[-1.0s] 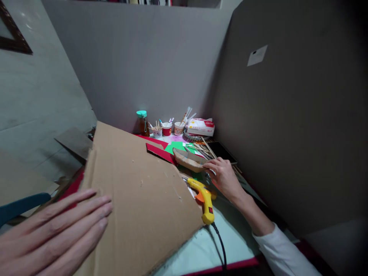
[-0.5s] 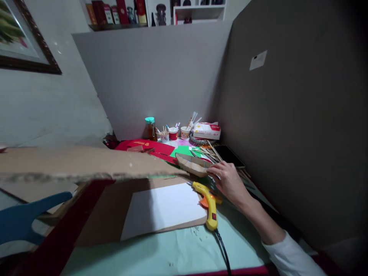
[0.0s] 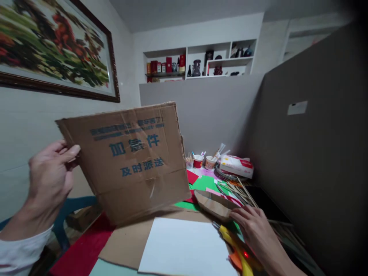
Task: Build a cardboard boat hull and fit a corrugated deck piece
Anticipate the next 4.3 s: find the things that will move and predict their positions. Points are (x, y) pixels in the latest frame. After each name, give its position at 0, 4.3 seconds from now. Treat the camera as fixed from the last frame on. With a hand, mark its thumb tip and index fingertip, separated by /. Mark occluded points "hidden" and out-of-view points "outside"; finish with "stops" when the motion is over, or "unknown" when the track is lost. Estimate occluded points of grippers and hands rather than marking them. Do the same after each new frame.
folded brown cardboard sheet: (131, 163) (143, 220)
left hand: (84, 148)/(82, 139) (129, 237)/(121, 226)
right hand: (239, 216)/(229, 219) (180, 256)/(194, 205)

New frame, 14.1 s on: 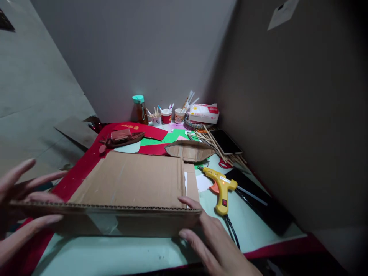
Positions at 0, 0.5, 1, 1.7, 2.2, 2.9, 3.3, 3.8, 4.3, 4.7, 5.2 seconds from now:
folded brown cardboard sheet: (124, 195) (138, 196) (153, 191) (152, 187) (150, 182) (149, 180) (144, 189) (131, 199) stops
metal utility knife: hidden hidden hidden hidden hidden (214, 137) (203, 150) (160, 167) (149, 163) (153, 170) (154, 168)
right hand: (187, 232)/(182, 198) (181, 217)/(176, 197) (180, 210)/(177, 183) (234, 165)/(225, 161) (208, 150)/(209, 145) (219, 139)/(221, 141) (219, 156)/(217, 169) (177, 181)/(165, 167) (176, 188)/(160, 168) (160, 184)/(155, 199) (160, 180)/(165, 201)

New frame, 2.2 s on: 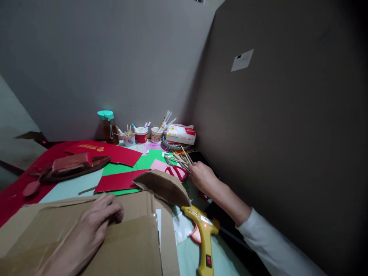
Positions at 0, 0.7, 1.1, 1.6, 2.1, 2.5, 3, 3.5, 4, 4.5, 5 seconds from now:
folded brown cardboard sheet: (103, 245) (102, 243) (85, 274) outside outside outside outside outside outside outside outside
metal utility knife: hidden (192, 163) (179, 196) (116, 230) (96, 229) (102, 242) (107, 232) (106, 232) (167, 254) (190, 243) (180, 272)
yellow hot glue gun: (204, 228) (204, 228) (204, 228) (204, 228) (204, 228) (204, 228) (204, 228) (204, 228) (204, 228) (205, 217) (208, 220)
left hand: (110, 215)/(116, 225) (118, 208)/(122, 211) (114, 207)/(117, 221) (105, 226)/(122, 209) (89, 231)/(105, 221) (94, 238)/(104, 234) (108, 235)/(114, 236) (110, 238)/(116, 239) (128, 233)/(141, 229) (141, 229)/(140, 216) (141, 228)/(133, 221)
right hand: (186, 178)/(187, 170) (197, 166)/(199, 167) (198, 208)/(196, 224) (143, 250)/(124, 233) (140, 264)/(111, 246) (112, 269)/outside (115, 254)/outside (109, 256)/outside outside (203, 263)/(199, 271) outside

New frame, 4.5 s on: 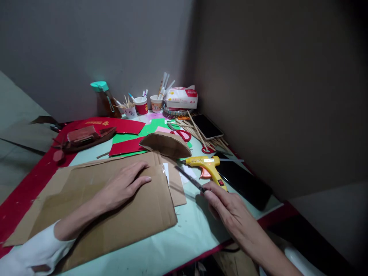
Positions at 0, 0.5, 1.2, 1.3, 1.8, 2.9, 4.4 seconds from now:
folded brown cardboard sheet: (109, 211) (117, 206) (119, 206) (118, 207) (119, 204) (120, 202) (118, 200)
metal utility knife: (194, 182) (187, 200) (182, 223) (182, 223) (186, 221) (195, 223) (187, 225)
left hand: (151, 175)/(151, 170) (150, 173)/(144, 171) (160, 174)/(159, 156) (162, 176)/(163, 158) (163, 176)/(161, 159) (163, 175)/(160, 160) (163, 175)/(164, 159)
right hand: (205, 192)/(203, 199) (199, 203)/(204, 219) (200, 227)/(196, 231) (200, 229)/(197, 231) (192, 219)/(202, 230) (204, 222)/(213, 234) (193, 225)/(212, 241)

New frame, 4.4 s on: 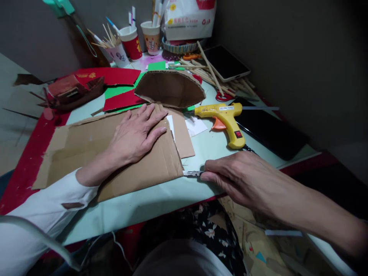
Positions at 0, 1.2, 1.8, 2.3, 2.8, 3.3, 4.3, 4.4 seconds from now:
metal utility knife: (194, 174) (194, 176) (191, 179) (188, 179) (191, 180) (198, 188) (183, 185) (185, 185)
right hand: (201, 174)/(221, 187) (203, 179)/(220, 192) (199, 180)/(213, 192) (198, 181)/(209, 189) (202, 184)/(212, 193) (211, 193)/(222, 203) (192, 186)/(197, 191) (196, 191)/(199, 195)

